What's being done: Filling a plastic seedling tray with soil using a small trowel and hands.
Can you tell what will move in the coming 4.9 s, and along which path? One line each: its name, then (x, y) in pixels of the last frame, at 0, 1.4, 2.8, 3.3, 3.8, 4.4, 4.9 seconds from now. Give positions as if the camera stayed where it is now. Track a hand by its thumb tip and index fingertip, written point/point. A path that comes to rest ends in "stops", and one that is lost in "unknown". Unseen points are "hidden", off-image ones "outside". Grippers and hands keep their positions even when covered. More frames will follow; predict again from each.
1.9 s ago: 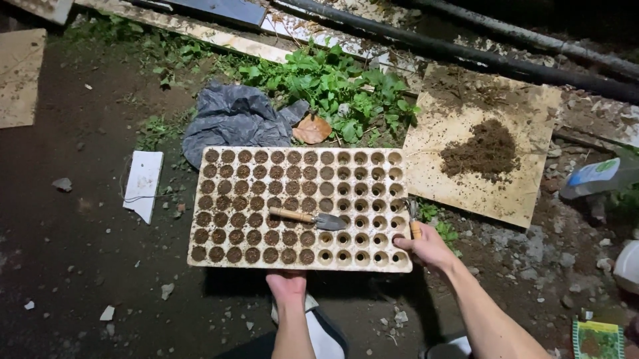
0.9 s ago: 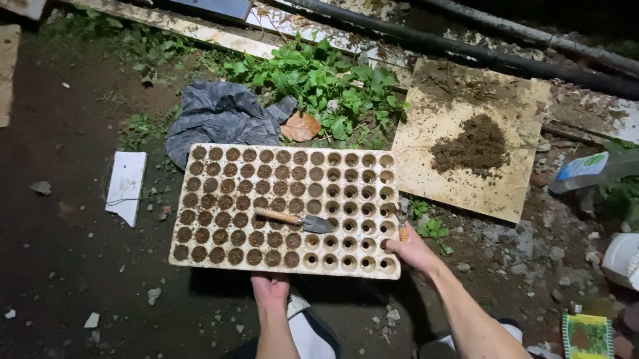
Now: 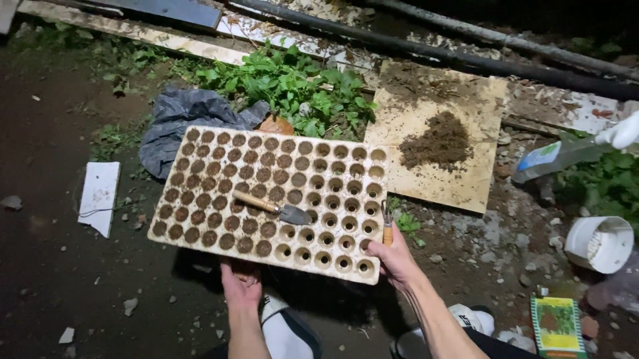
white seedling tray: (273, 202) (440, 252) (448, 271) (452, 273) (469, 291) (467, 291) (430, 267)
narrow wooden-handled trowel: (273, 207) (409, 248) (421, 275) (423, 273) (421, 273) (414, 270) (421, 280)
small wooden-handled hand rake: (387, 226) (568, 308) (549, 320) (569, 326) (566, 299) (536, 304) (536, 310)
wide wooden-handled trowel: hidden hidden hidden (291, 255) (292, 187) (325, 150) (295, 218)
left hand: (227, 254)/(236, 260) (291, 231)/(285, 234) (305, 251)/(305, 270) (302, 248)/(300, 265) (307, 194)/(292, 205) (315, 198)/(307, 197) (326, 223)/(306, 238)
right hand: (367, 252)/(372, 221) (540, 333)/(548, 294) (527, 335)/(552, 316) (544, 340)/(569, 312) (553, 319)/(559, 296) (527, 318)/(529, 315) (532, 322)/(536, 310)

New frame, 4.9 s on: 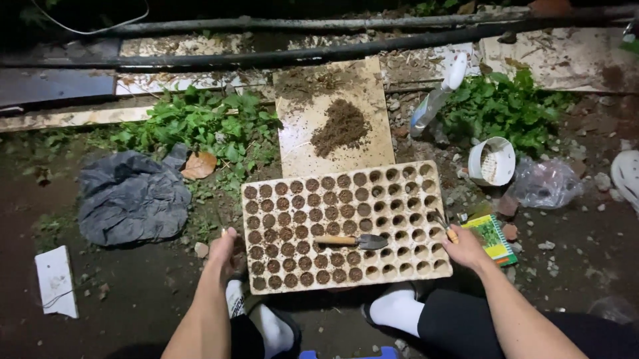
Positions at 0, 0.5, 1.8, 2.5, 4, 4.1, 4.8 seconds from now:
white seedling tray: (344, 227) (360, 231) (373, 232) (383, 221) stops
narrow wooden-handled trowel: (351, 240) (369, 244) (381, 246) (388, 240) stops
small wooden-handled hand rake: (447, 229) (468, 234) (486, 232) (497, 222) (452, 212) (463, 210) (400, 128)
wide wooden-handled trowel: (223, 229) (245, 226) (256, 222) (253, 223) (280, 180) (276, 173) (286, 132)
left hand: (249, 223)/(242, 242) (255, 231)/(256, 242) (270, 225)/(269, 235) (272, 226)/(265, 240) (269, 205)/(260, 202) (261, 195)/(258, 200) (264, 132)/(265, 138)
right hand: (445, 240)/(450, 229) (460, 246)/(458, 249) (470, 241)/(470, 233) (489, 230)/(488, 233) (462, 230)/(466, 231) (467, 230)/(469, 227) (399, 138)/(401, 139)

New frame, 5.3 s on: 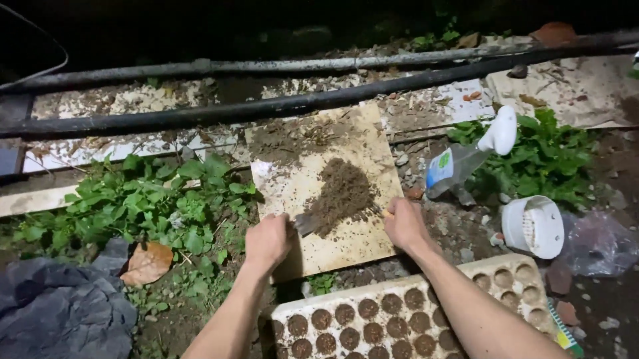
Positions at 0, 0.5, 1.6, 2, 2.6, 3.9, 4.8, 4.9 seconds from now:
small wooden-handled hand rake: (383, 212) (382, 212) (360, 202) (381, 197) (377, 201) (388, 201) (363, 209) (364, 210)
wide wooden-handled trowel: (300, 225) (297, 201) (326, 192) (303, 179) (326, 195) (297, 185) (332, 200) (321, 199)
left hand: (291, 231)/(288, 231) (278, 226)/(281, 212) (307, 223)/(313, 208) (296, 195)/(294, 194) (308, 214)/(311, 208) (284, 209)/(284, 202) (311, 234)/(319, 220) (301, 228)/(311, 212)
right hand: (384, 223)/(386, 220) (380, 232)/(380, 230) (363, 215)/(360, 222) (381, 215)/(382, 213) (385, 227)/(384, 226) (393, 222)/(394, 218) (372, 228)/(370, 232) (375, 229)/(373, 231)

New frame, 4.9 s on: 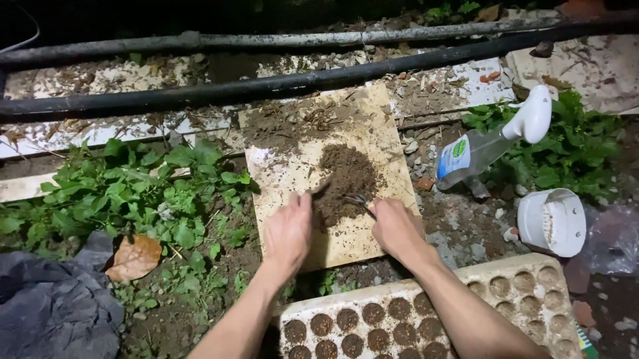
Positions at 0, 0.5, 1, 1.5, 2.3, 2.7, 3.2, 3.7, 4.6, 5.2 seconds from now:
small wooden-handled hand rake: (365, 204) (366, 207) (366, 206) (364, 215) (372, 214) (383, 211) (359, 208) (352, 197) (344, 200) (358, 213)
wide wooden-handled trowel: (318, 191) (327, 190) (314, 187) (305, 196) (316, 200) (284, 182) (316, 195) (315, 193) (312, 195) (315, 204)
pile of brown soil: (345, 179) (343, 178) (339, 180) (338, 184) (333, 185) (328, 189) (336, 179) (341, 180) (342, 184) (332, 180)
left hand: (295, 224)/(306, 207) (302, 217)/(313, 203) (294, 214)/(301, 205) (287, 226)/(294, 212) (292, 226)/(302, 212) (274, 217)/(271, 202) (306, 216)/(313, 208) (305, 219)/(311, 213) (293, 227)/(301, 213) (287, 225)/(297, 217)
right hand: (378, 226)/(375, 227) (379, 229)/(376, 230) (370, 226)/(372, 219) (365, 234)/(368, 230) (373, 231)/(375, 234) (388, 221)/(387, 224) (360, 219)/(362, 227) (356, 217)/(356, 225) (352, 219)/(348, 227) (370, 232)/(368, 239)

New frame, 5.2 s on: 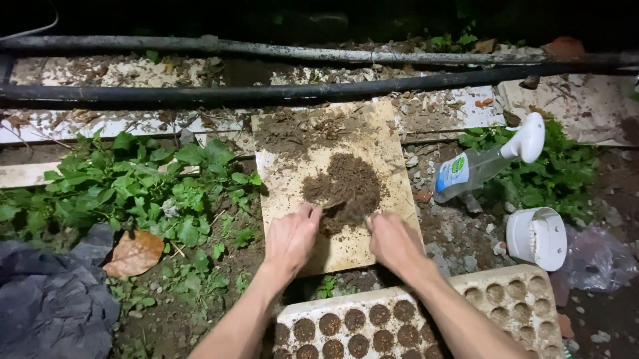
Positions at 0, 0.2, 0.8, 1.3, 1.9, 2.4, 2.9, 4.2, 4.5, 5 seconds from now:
small wooden-handled hand rake: (367, 219) (371, 223) (386, 227) (369, 209) (368, 214) (357, 211) (401, 216) (369, 212) (362, 215) (386, 220)
wide wooden-handled trowel: (329, 208) (317, 194) (337, 197) (337, 187) (337, 192) (337, 192) (320, 159) (341, 192) (341, 193) (327, 198)
pile of brown soil: (345, 186) (343, 189) (344, 184) (355, 184) (357, 188) (360, 187) (357, 195) (365, 195) (366, 195) (358, 201)
left hand: (301, 227)/(311, 220) (293, 219)/(300, 212) (315, 215)/(323, 207) (323, 210)/(322, 206) (319, 221)/(326, 211) (319, 217)/(326, 209) (307, 181)/(309, 174) (322, 219)/(329, 214) (322, 220)/(331, 213) (305, 217)/(307, 212)
right hand: (379, 238)/(375, 245) (383, 237)/(379, 244) (392, 245)/(393, 253) (372, 225)/(373, 237) (374, 230)/(372, 237) (367, 228)/(359, 231) (402, 231)/(403, 243) (381, 236)/(376, 239) (369, 236)/(367, 240) (398, 243)/(396, 247)

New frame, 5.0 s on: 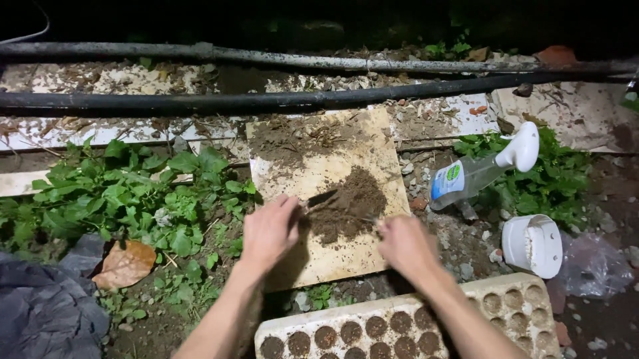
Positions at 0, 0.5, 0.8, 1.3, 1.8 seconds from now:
small wooden-handled hand rake: (376, 223) (379, 216) (381, 224) (347, 223) (363, 212)
wide wooden-handled trowel: (316, 201) (312, 199) (304, 215) (319, 217) (328, 207)
left hand: (295, 220)/(297, 215) (289, 231)/(291, 216) (301, 229)/(297, 235) (302, 231)/(309, 225) (303, 225)/(311, 223)
right hand: (388, 246)/(386, 251) (386, 237)/(387, 249) (391, 241)/(388, 251) (354, 239)/(355, 253) (369, 230)/(367, 241)

